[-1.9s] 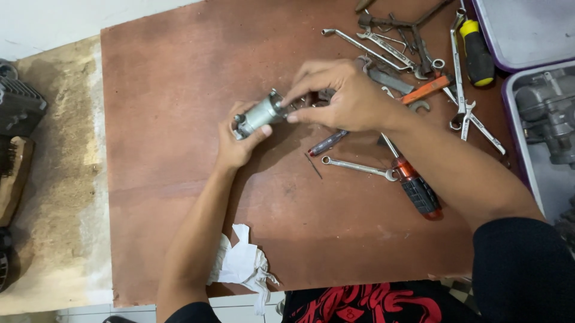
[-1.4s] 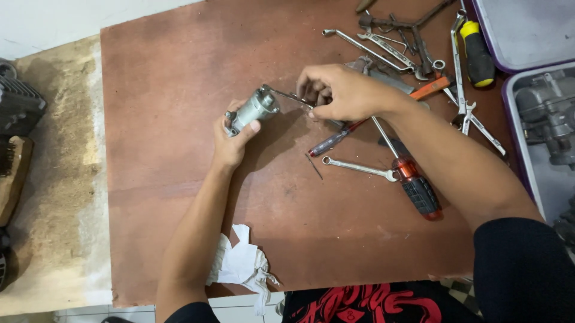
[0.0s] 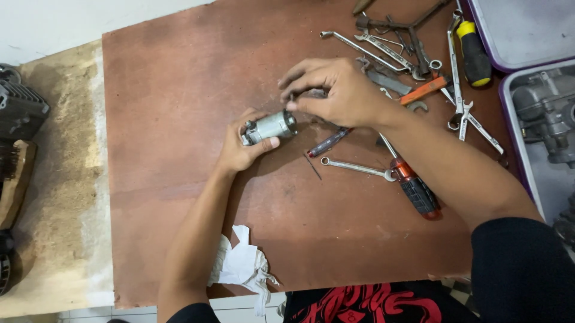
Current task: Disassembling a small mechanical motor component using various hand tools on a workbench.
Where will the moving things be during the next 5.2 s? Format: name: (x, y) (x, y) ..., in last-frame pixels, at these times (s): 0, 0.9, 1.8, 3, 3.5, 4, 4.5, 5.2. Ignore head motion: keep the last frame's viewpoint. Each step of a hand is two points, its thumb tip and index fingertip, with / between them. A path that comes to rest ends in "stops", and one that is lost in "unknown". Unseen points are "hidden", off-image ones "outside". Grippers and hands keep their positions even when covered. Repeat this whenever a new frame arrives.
silver cylindrical starter motor: (269, 128) (259, 122) (269, 130) (278, 133) stops
small dark ring wrench: (307, 94) (303, 104) (309, 94) (307, 103) (309, 104) stops
left hand: (277, 145)/(273, 120) (267, 141)/(263, 115) (278, 149)/(272, 123) (289, 147)/(276, 115) stops
right hand: (293, 107)/(282, 97) (313, 114)/(297, 100) (297, 109)/(300, 109) (301, 118)/(296, 115) (298, 116)/(297, 113) (301, 119)/(295, 112) stops

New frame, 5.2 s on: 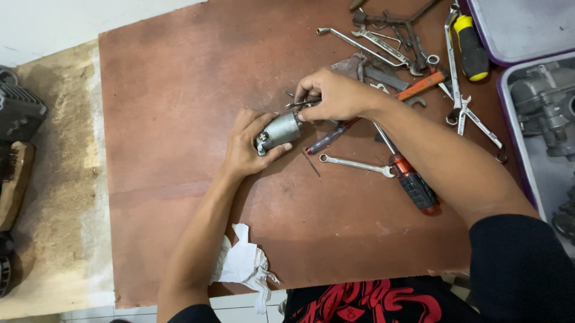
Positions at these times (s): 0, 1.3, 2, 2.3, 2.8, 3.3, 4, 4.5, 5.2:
silver cylindrical starter motor: (279, 132) (245, 108) (243, 110) (241, 110) (245, 113) (252, 113) (257, 117) (271, 132) (297, 155)
small dark ring wrench: (308, 102) (313, 105) (287, 103) (288, 107) (284, 110) (283, 106) (284, 108) (294, 115) (325, 132)
long thin steel bolt: (300, 121) (292, 108) hidden hidden hidden hidden hidden hidden (296, 115)
left hand: (289, 145)/(278, 115) (261, 117)/(239, 99) (260, 120)/(245, 101) (258, 121)/(243, 100) (264, 125)/(243, 103) (266, 123)/(252, 104) (256, 124)/(260, 115) (248, 129)/(274, 128) (292, 153)/(297, 150)
right hand: (302, 118)/(294, 110) (312, 116)/(316, 107) (291, 109)/(288, 112) (289, 114)/(291, 120) (284, 116)/(282, 123) (283, 102)/(300, 118) (287, 105)/(299, 115) (300, 106)/(302, 117) (307, 68)/(307, 99)

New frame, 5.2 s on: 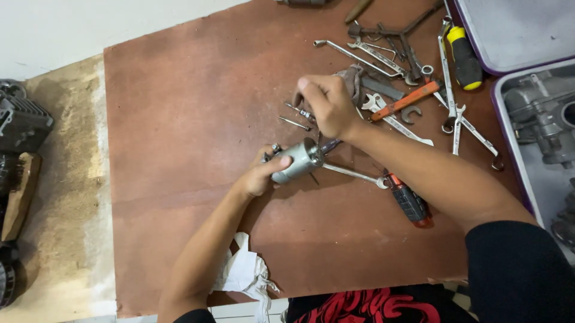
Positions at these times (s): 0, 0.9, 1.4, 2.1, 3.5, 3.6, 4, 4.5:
silver cylindrical starter motor: (295, 161) (268, 132) (249, 125) (263, 137) (247, 128) (251, 130) (270, 145) (276, 143)
small dark ring wrench: (320, 139) (291, 118) (277, 105) (287, 107) (284, 102) (288, 107) (293, 110) (284, 105)
left hand: (289, 160)/(295, 158) (265, 134)/(267, 129) (235, 120)/(253, 133) (245, 137)/(265, 140) (229, 124)/(252, 137) (234, 128)/(254, 142) (266, 146)/(271, 152) (277, 141)/(274, 147)
right hand: (301, 79)/(302, 108) (298, 89)/(286, 64) (285, 102)/(283, 110) (291, 111)/(284, 101) (300, 106)/(286, 100) (300, 111)/(288, 106) (299, 106)/(286, 96) (280, 115)/(263, 91)

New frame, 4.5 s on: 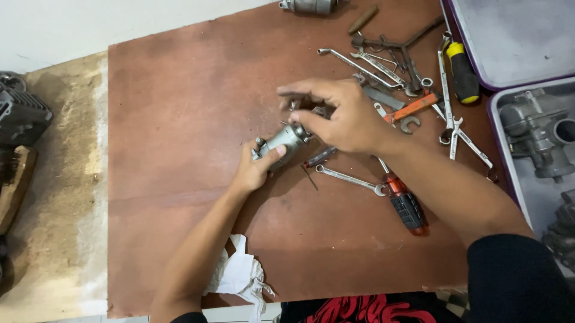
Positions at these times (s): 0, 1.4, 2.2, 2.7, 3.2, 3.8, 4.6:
silver cylindrical starter motor: (282, 146) (277, 146) (269, 136) (262, 128) (258, 126) (281, 150) (263, 129)
small dark ring wrench: (298, 108) (309, 114) (317, 126) (296, 125) (295, 119) (307, 126) (303, 114)
left hand: (283, 144)/(279, 150) (277, 145)/(279, 144) (276, 132)/(267, 145) (263, 124)/(259, 139) (254, 120)/(253, 134) (286, 150)/(282, 152) (260, 124)/(256, 138)
right hand: (293, 117)/(279, 93) (315, 114)/(304, 112) (310, 130)/(296, 128) (312, 138)/(297, 110) (304, 127)/(297, 130) (311, 112)/(300, 117) (325, 123)/(322, 118)

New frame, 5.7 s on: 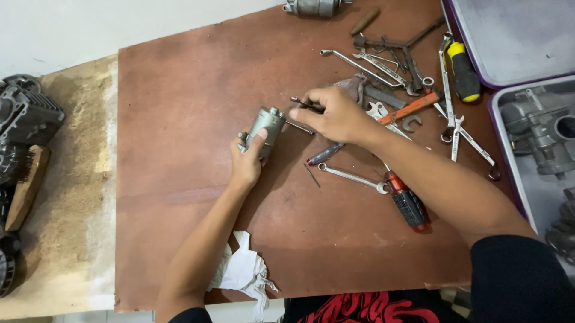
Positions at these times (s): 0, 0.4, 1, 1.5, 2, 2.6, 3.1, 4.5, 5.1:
silver cylindrical starter motor: (264, 132) (274, 138) stops
small dark ring wrench: (308, 106) (307, 110) (307, 111) (308, 113) (310, 115) (309, 114) (311, 119) stops
left hand: (263, 127)/(264, 136) (287, 146)/(275, 131) (286, 144)/(274, 130) (271, 133)/(271, 143) (275, 134)/(271, 143) (278, 135)/(276, 147) (276, 135)/(275, 147) (276, 133)/(276, 141) (273, 135)/(274, 143)
right hand: (296, 116)/(299, 117) (291, 121)/(304, 127) (299, 124)/(308, 129) (296, 131)/(300, 126) (296, 130)/(307, 134) (300, 126)/(306, 130) (301, 129)/(305, 129) (302, 130)/(303, 128) (297, 129)/(292, 119)

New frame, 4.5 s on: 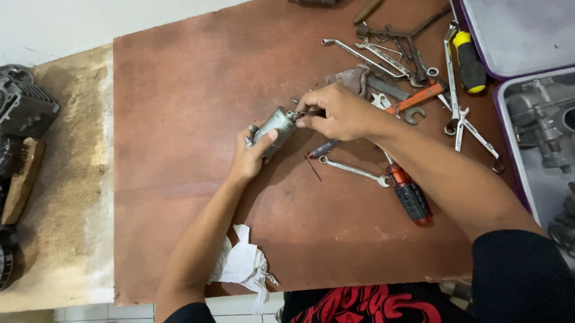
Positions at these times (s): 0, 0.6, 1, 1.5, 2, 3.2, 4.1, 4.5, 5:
silver cylindrical starter motor: (273, 132) (272, 131) (273, 132) (274, 132) (274, 133) (257, 121) (260, 121) (264, 125) (273, 132)
small dark ring wrench: (311, 113) (311, 115) (311, 111) (312, 111) (313, 108) (322, 109) (328, 102) (322, 109) (329, 113)
left hand: (275, 126)/(275, 135) (272, 129)/(273, 136) (274, 130)/(274, 139) (274, 126)/(273, 141) (275, 129)/(274, 138) (244, 116)/(255, 130) (250, 117)/(260, 131) (259, 121)/(267, 131) (271, 130)/(274, 132)
right hand: (301, 124)/(303, 121) (297, 123)/(291, 113) (297, 121)/(306, 125) (304, 125)/(298, 117) (303, 125)/(304, 121) (316, 123)/(309, 116) (331, 111)/(337, 106) (326, 118)/(332, 113) (333, 126)/(337, 118)

